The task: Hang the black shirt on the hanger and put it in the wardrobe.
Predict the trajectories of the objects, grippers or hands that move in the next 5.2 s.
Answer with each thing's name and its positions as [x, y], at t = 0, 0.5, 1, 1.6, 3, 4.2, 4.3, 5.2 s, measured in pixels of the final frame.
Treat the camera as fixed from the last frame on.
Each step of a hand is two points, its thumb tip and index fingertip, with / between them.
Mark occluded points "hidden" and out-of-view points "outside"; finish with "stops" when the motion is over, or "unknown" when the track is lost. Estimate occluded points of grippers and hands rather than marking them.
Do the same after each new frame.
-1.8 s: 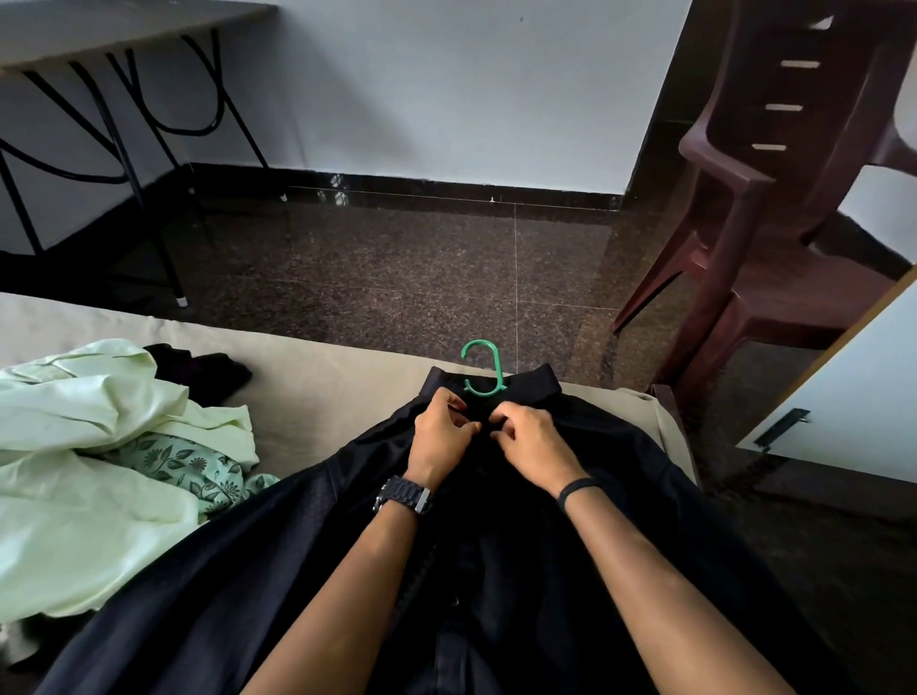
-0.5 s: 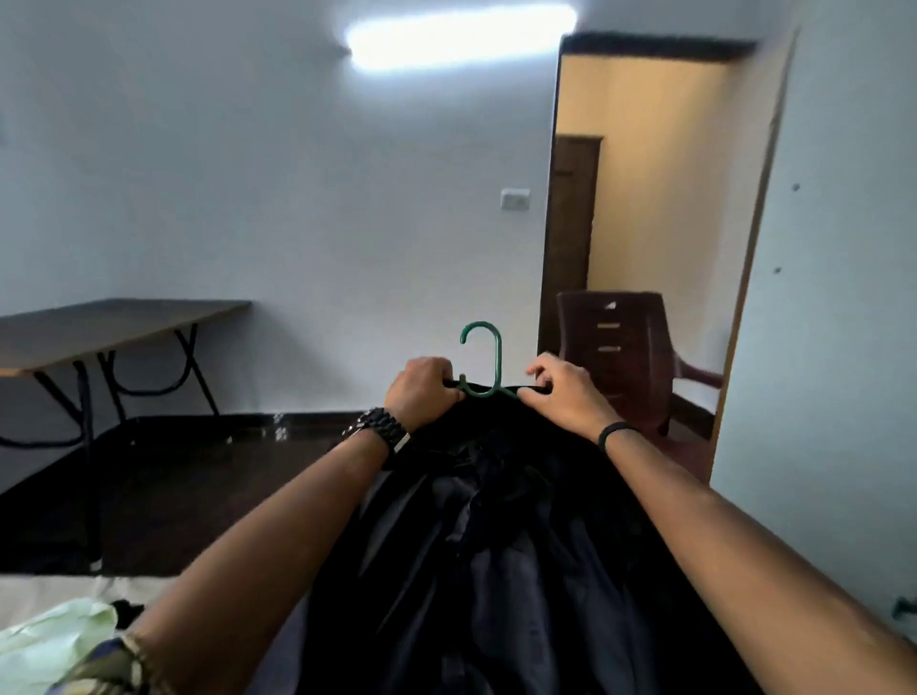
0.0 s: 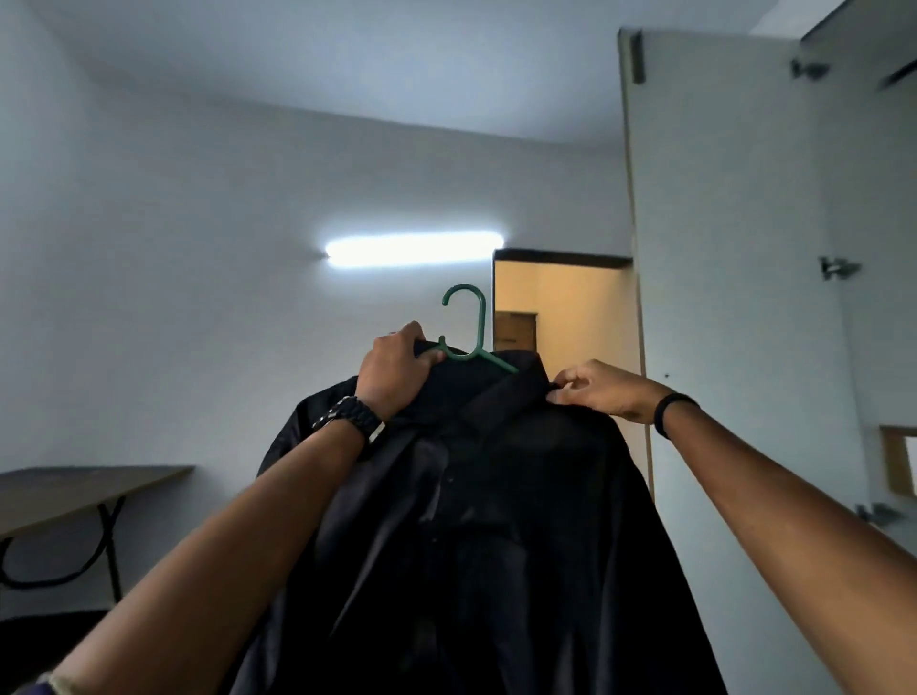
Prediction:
black shirt: [480, 552] [526, 427] [755, 477] outside outside outside outside outside
green plastic hanger: [476, 330] [502, 204] [687, 278] outside outside outside outside outside
left hand: [439, 349]/[421, 351] [456, 222]/[442, 237] [652, 305]/[624, 312] outside outside outside outside outside
right hand: [546, 396]/[543, 399] [594, 262]/[587, 269] [834, 302]/[833, 319] outside outside outside outside outside

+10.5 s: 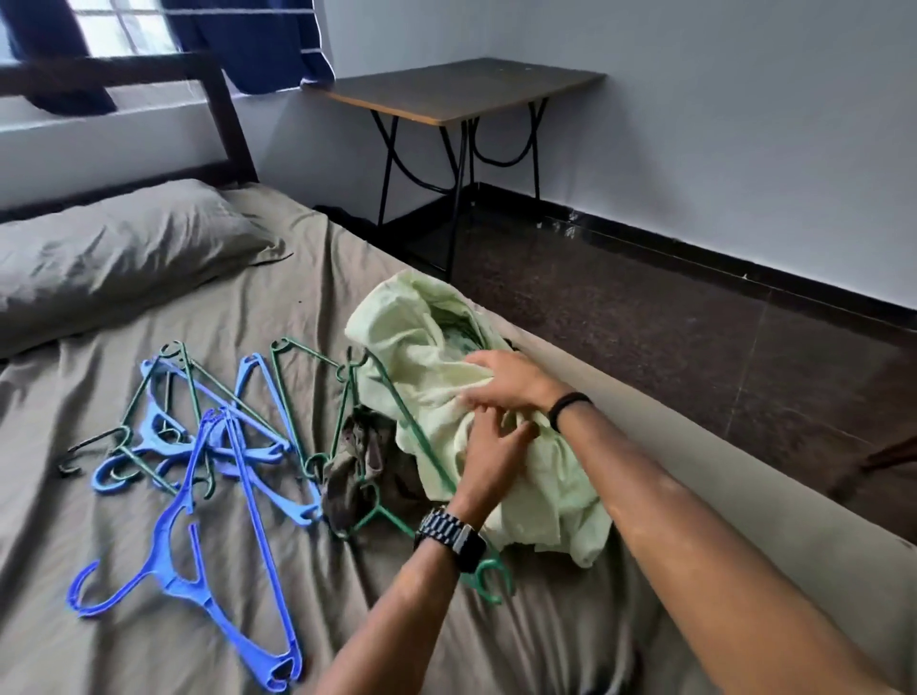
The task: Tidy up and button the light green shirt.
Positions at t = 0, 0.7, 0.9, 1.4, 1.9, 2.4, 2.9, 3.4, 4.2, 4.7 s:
light green shirt: [473, 416] [527, 404] [551, 409] [738, 495] outside outside hidden outside outside outside
left hand: [537, 421]/[533, 397] [411, 447]/[382, 415] [540, 407]/[516, 338] outside/[892, 350] outside outside unknown
right hand: [456, 393]/[459, 376] [589, 306]/[577, 299] [625, 301]/[613, 294] [903, 291]/[867, 291] outside outside unknown

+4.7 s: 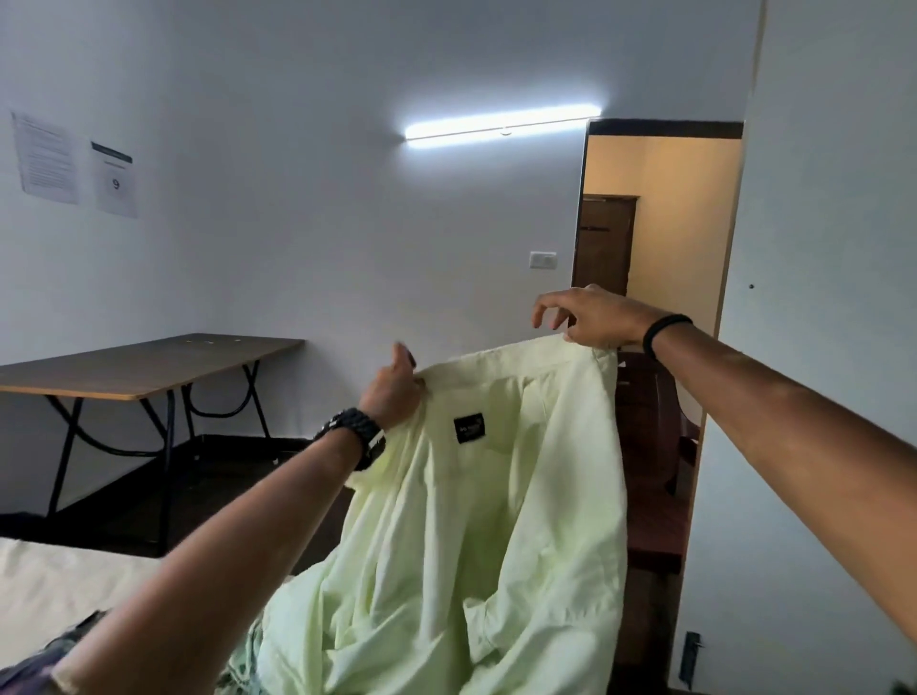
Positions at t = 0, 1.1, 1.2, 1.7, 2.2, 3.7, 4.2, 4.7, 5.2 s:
light green shirt: [487, 537] [520, 387] [516, 372] [538, 352] [577, 359] [538, 236] outside outside outside
left hand: [412, 376]/[408, 363] [480, 192]/[480, 184] [460, 186]/[472, 176] [504, 117]/[460, 107] [549, 137]/[510, 129] outside [398, 601]/[404, 583] [360, 559]/[369, 534] outside
right hand: [572, 329]/[540, 336] [639, 161]/[621, 182] [668, 156]/[627, 174] [661, 131]/[679, 144] [665, 147]/[660, 152] outside [466, 580]/[449, 575] [467, 550]/[460, 548] [430, 694]/[438, 688]

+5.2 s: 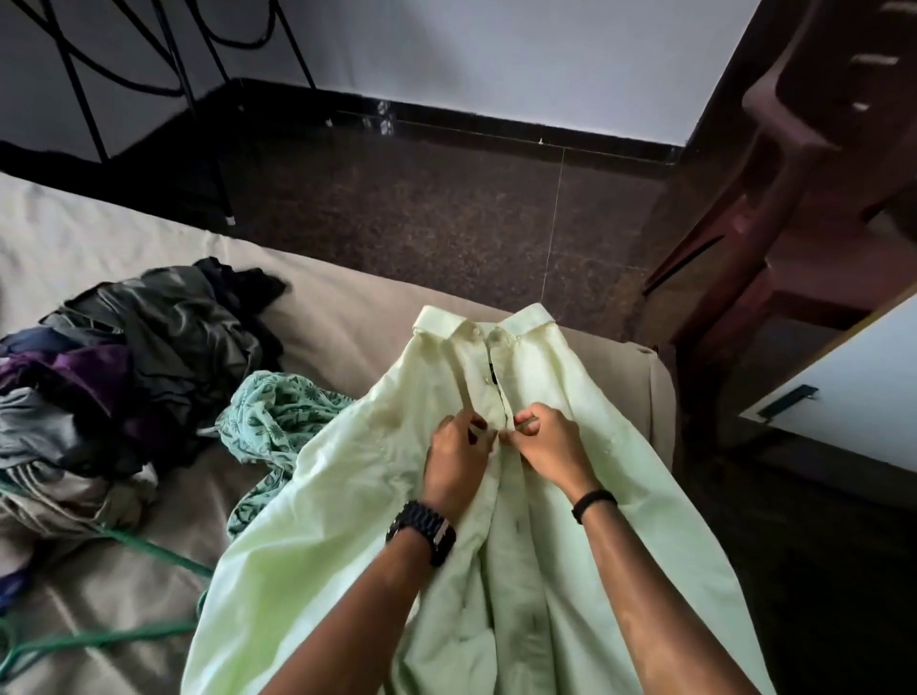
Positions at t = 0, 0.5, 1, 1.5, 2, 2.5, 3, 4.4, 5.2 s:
light green shirt: [494, 516] [501, 534] [503, 535] [500, 539] [499, 543] [495, 545] [501, 562] [504, 579] [500, 611]
left hand: [489, 431]/[482, 430] [501, 451]/[493, 448] [503, 442]/[499, 446] [495, 447]/[492, 447] [494, 451]/[486, 461] [502, 446]/[506, 463] [490, 460]/[486, 451] [489, 528]/[485, 526] [493, 522]/[500, 537]
right hand: [503, 432]/[513, 425] [517, 448]/[520, 446] [511, 442]/[512, 450] [508, 445]/[512, 445] [498, 450]/[503, 451] [502, 452]/[501, 459] [512, 469]/[511, 464] [527, 532]/[526, 538] [500, 528]/[495, 518]

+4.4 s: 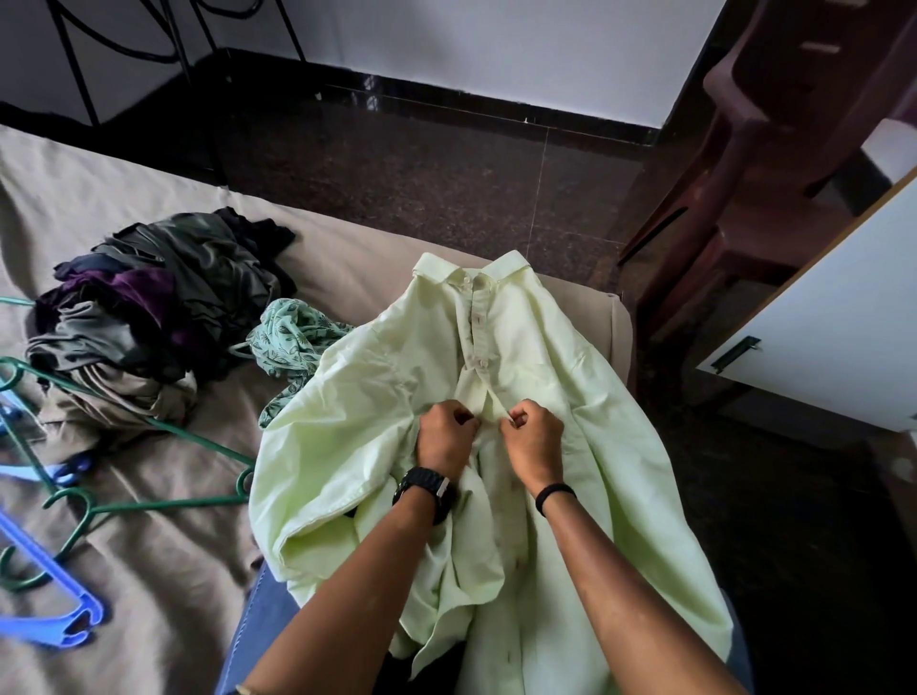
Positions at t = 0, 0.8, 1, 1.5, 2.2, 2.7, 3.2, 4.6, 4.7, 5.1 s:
light green shirt: [487, 459] [484, 471] [486, 466] [483, 460] [484, 477] [484, 484] [487, 479] [490, 485] stops
left hand: [475, 422]/[472, 422] [479, 408]/[485, 415] [478, 420]/[476, 410] [475, 407]/[478, 395] [472, 462]/[479, 455] [476, 482]/[488, 483] [497, 499]/[492, 493] [488, 492]/[493, 480] [484, 495]/[494, 481] [493, 498]/[498, 483]
right hand: [506, 422]/[505, 425] [485, 409]/[480, 404] [496, 406]/[488, 416] [499, 390]/[499, 395] [492, 474]/[498, 477] [510, 479]/[501, 480] [520, 488]/[527, 502] [510, 492]/[509, 477] [506, 492]/[509, 477] [505, 492]/[516, 474]

